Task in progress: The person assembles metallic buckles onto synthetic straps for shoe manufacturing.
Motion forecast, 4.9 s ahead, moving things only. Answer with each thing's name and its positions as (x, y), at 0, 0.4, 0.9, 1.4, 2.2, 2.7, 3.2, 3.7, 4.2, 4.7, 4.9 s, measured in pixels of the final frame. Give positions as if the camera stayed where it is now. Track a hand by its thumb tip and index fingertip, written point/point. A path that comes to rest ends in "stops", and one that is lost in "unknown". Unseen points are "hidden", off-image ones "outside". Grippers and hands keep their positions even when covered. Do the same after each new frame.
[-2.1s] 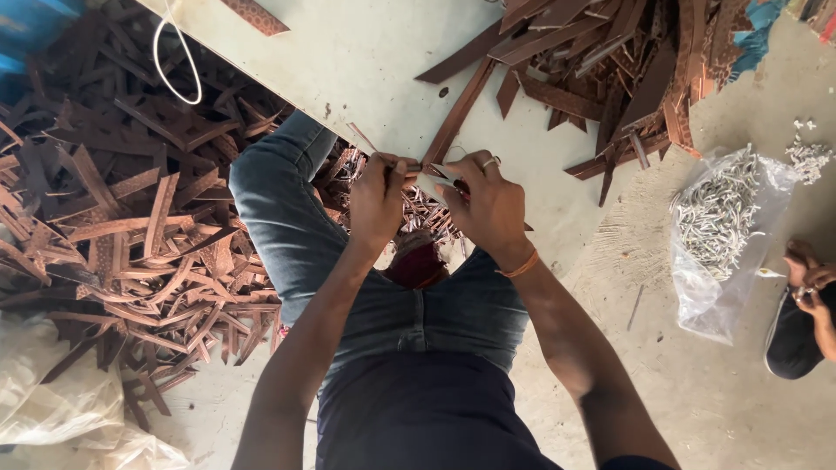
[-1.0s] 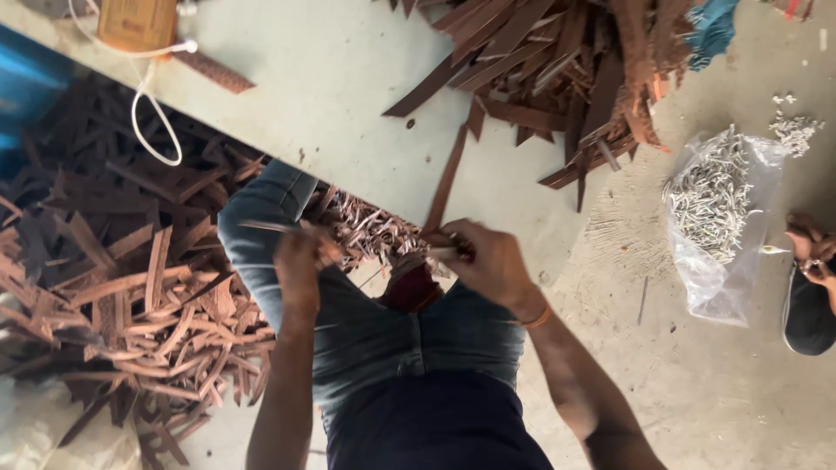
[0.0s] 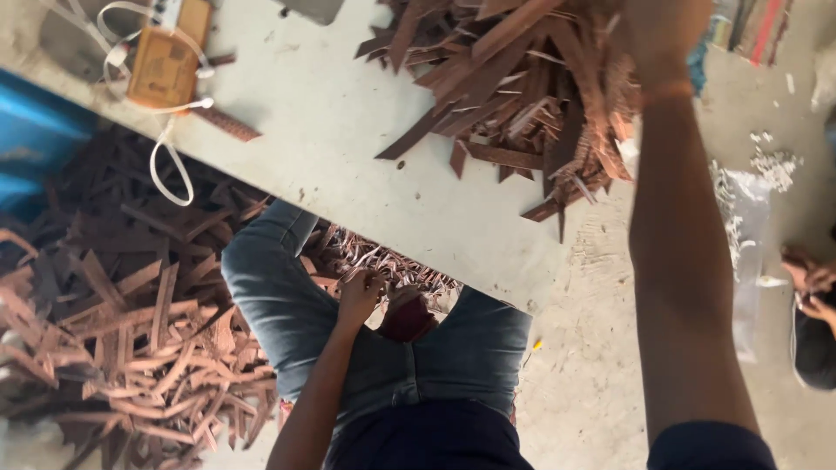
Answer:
brown Y-shaped sandal strap: hidden (484, 195) (410, 208) (417, 223) stops
small metal thread snips: hidden hidden (458, 207) (472, 218) (449, 235) (432, 231) (430, 231) (433, 228) (426, 227) stops
left hand: (381, 277)/(379, 274) (385, 281)/(381, 280) (413, 261)/(419, 246) (424, 236)/(415, 219) (410, 227)/(410, 224) stops

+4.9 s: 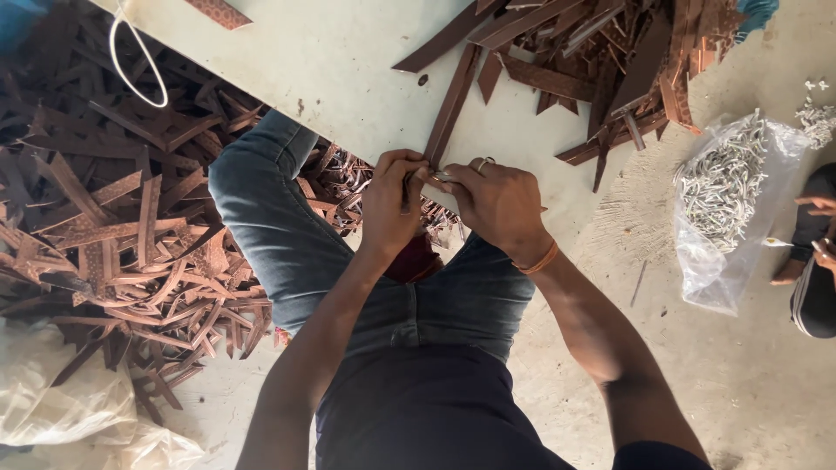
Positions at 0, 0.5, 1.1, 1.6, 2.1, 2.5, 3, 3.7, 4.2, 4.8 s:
left hand: (422, 169)/(422, 166) (422, 169)/(423, 166) (415, 171)/(416, 163) (413, 164)/(412, 162) (415, 169)/(415, 165) (402, 161)/(403, 163) (402, 159)/(405, 160) (399, 161)/(404, 162) (408, 169)/(411, 167) (391, 167)/(390, 164)

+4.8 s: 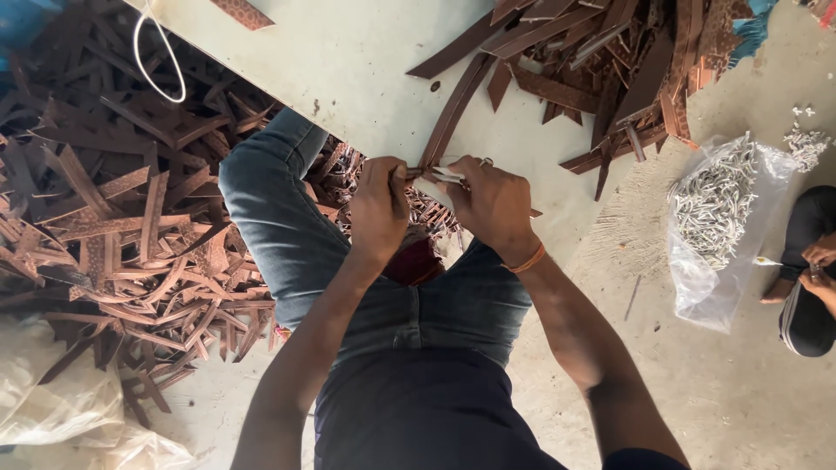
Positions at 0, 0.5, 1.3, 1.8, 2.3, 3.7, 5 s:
brown Y-shaped sandal strap: (428, 163) (429, 165) (312, 193) hidden hidden hidden hidden
small metal thread snips: (448, 175) (440, 173) hidden hidden hidden (498, 202) (514, 187)
left hand: (402, 167)/(401, 164) (395, 169)/(397, 168) (363, 205)/(366, 204) (401, 217)/(396, 214) (399, 218)/(395, 219) (443, 188)/(438, 174) (449, 189)/(442, 176)
right hand: (444, 181)/(456, 170) (438, 175)/(449, 171) (350, 255)/(346, 214) unknown

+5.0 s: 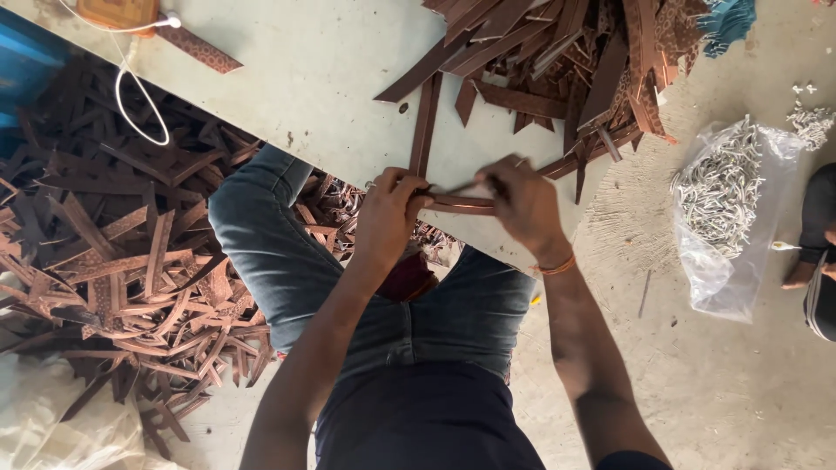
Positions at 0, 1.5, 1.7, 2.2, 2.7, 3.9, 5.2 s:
small metal thread snips: (494, 188) (443, 191) (438, 190) (437, 190) (434, 192) stops
left hand: (431, 196)/(423, 184) (416, 194)/(414, 193) (417, 194)/(415, 193) (419, 199)/(419, 192) (413, 195)/(408, 185) stops
right hand: (488, 183)/(481, 174) (442, 198)/(449, 184) (437, 194)/(448, 187) (442, 196)/(449, 190) (438, 196)/(446, 191) (434, 196)/(444, 193) (433, 201)/(442, 193)

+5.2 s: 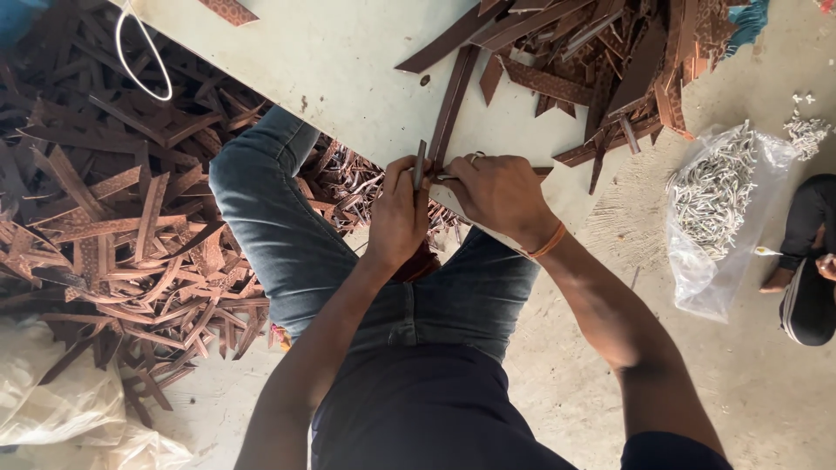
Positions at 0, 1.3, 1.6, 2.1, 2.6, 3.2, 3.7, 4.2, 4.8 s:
brown Y-shaped sandal strap: (435, 163) (435, 162) (437, 159) (432, 162) (432, 161) (428, 156) (423, 156) stops
small metal thread snips: (447, 176) (453, 173) (457, 173) (457, 175) (457, 175) (453, 171) (434, 163) (440, 164) hidden
left hand: (425, 179)/(424, 168) (428, 171)/(414, 171) (437, 169)/(418, 163) (428, 170)/(419, 167) (426, 172)/(419, 170) (412, 165)/(413, 165) (408, 171)/(411, 163) (403, 175)/(405, 170) (401, 168)/(403, 173)
right hand: (447, 182)/(457, 175) (448, 178)/(459, 172) (452, 179)/(461, 171) (454, 180)/(464, 171) (453, 180)/(463, 171) (451, 176)/(460, 167) (436, 169)/(445, 162) (436, 172)/(446, 161) (430, 168)/(438, 163)

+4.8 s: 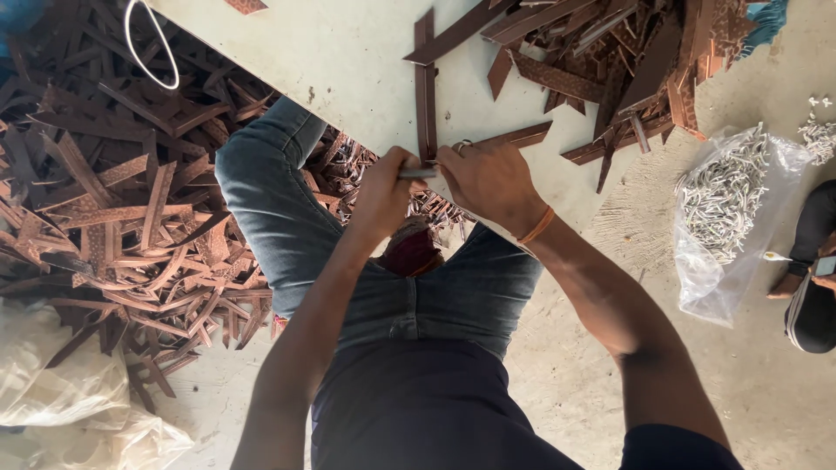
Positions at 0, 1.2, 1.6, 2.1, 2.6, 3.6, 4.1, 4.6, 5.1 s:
brown Y-shaped sandal strap: (428, 157) hidden hidden (168, 209) stops
brown Y-shaped sandal strap: hidden hidden hidden outside (439, 163) (444, 162) (444, 163) (444, 159) (448, 165)
small metal thread snips: hidden hidden hidden hidden hidden (500, 168) (471, 193) (486, 183) (511, 189)
left hand: (411, 167)/(413, 171) (400, 209)/(393, 199) (403, 210)/(398, 205) (401, 213)/(394, 206) (403, 215)/(398, 210) (437, 175)/(442, 158) (441, 183)/(444, 165) (428, 165)/(436, 154) (435, 170)/(441, 162)
right hand: (441, 167)/(448, 162) (582, 69)/(592, 63) outside outside (453, 182)/(451, 156) (474, 163)/(482, 164) (452, 188)/(457, 170) (470, 180)/(484, 152) (478, 182)/(495, 151)

